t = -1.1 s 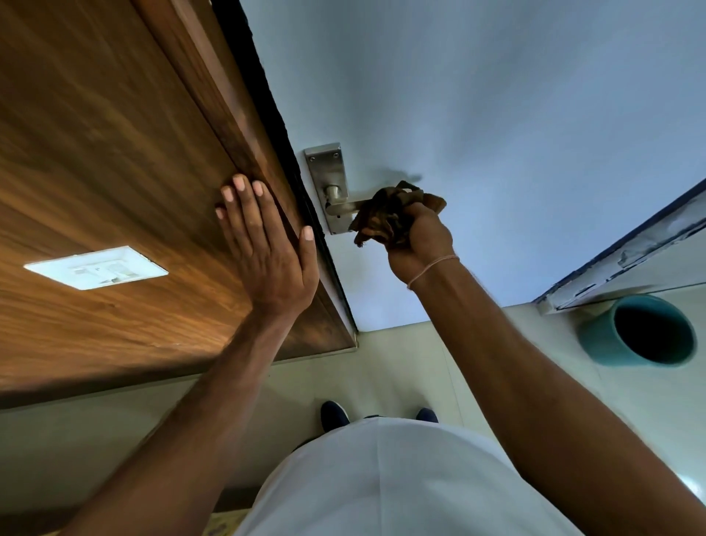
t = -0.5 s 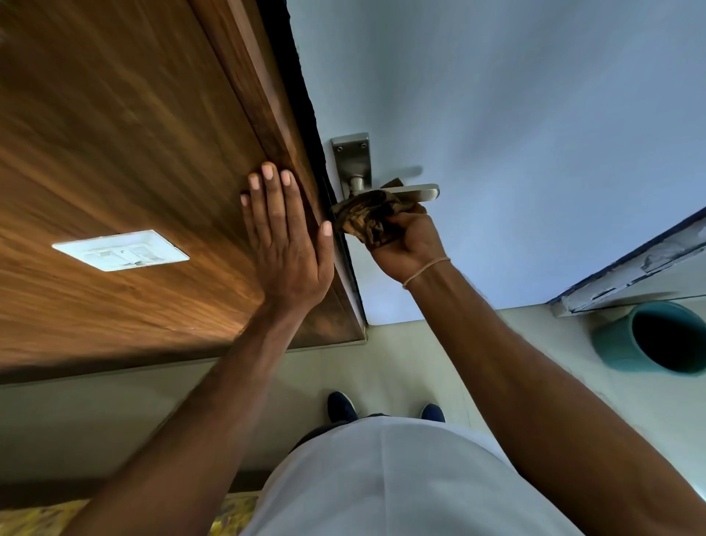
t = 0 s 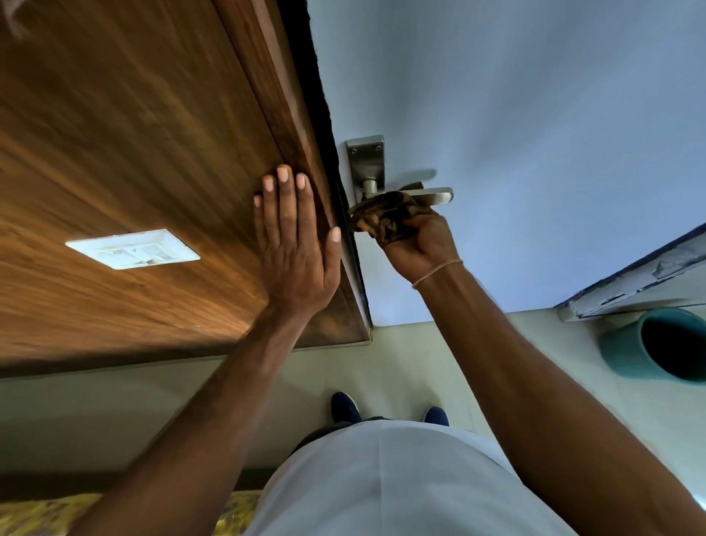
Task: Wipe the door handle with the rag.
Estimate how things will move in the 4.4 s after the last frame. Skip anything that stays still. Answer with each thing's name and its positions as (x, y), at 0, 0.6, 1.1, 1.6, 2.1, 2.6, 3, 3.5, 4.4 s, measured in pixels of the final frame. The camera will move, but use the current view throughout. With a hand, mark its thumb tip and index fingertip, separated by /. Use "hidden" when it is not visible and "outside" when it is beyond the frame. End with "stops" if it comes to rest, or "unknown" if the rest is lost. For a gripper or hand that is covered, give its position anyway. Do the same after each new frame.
brown rag: (386, 216) (366, 205) (428, 204) (369, 200) (356, 208) (364, 220) (416, 218) (373, 186) (478, 202)
left hand: (327, 224)/(289, 178) (323, 231)/(291, 179) (328, 225)/(290, 180) (331, 225)/(292, 179) (328, 225)/(292, 180) (330, 226)/(292, 181) (331, 225)/(292, 180) (329, 228)/(292, 181) (364, 234)/(317, 188)
right hand: (395, 229)/(395, 198) (378, 228)/(372, 201) (443, 221)/(452, 183) (383, 203)/(369, 183) (368, 212)/(352, 208) (380, 209)/(371, 209) (428, 221)/(439, 210) (387, 182)/(379, 188) (488, 213)/(488, 192)

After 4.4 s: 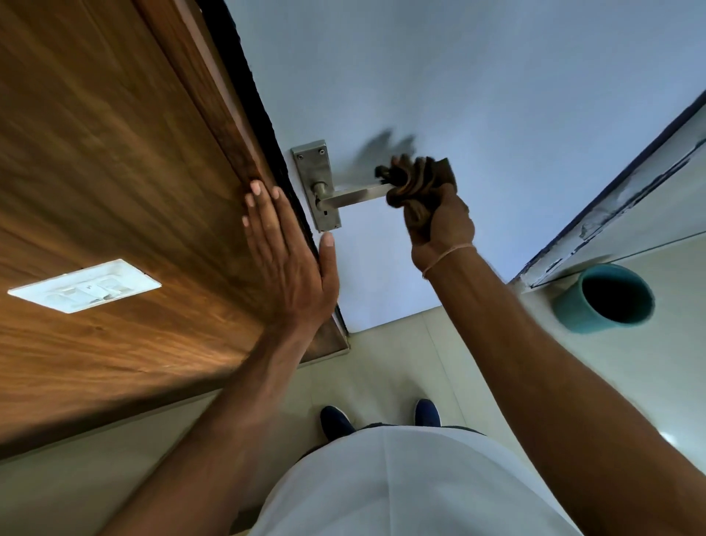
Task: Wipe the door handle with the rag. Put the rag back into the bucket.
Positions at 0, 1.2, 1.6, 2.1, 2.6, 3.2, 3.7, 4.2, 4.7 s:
brown rag: (418, 188) outside outside outside outside outside outside outside (693, 276)
left hand: (321, 230)/(269, 193) outside outside outside outside outside outside outside (663, 271)/(661, 278)
right hand: (428, 196)/(424, 178) outside outside outside outside outside outside outside (701, 283)/(699, 282)

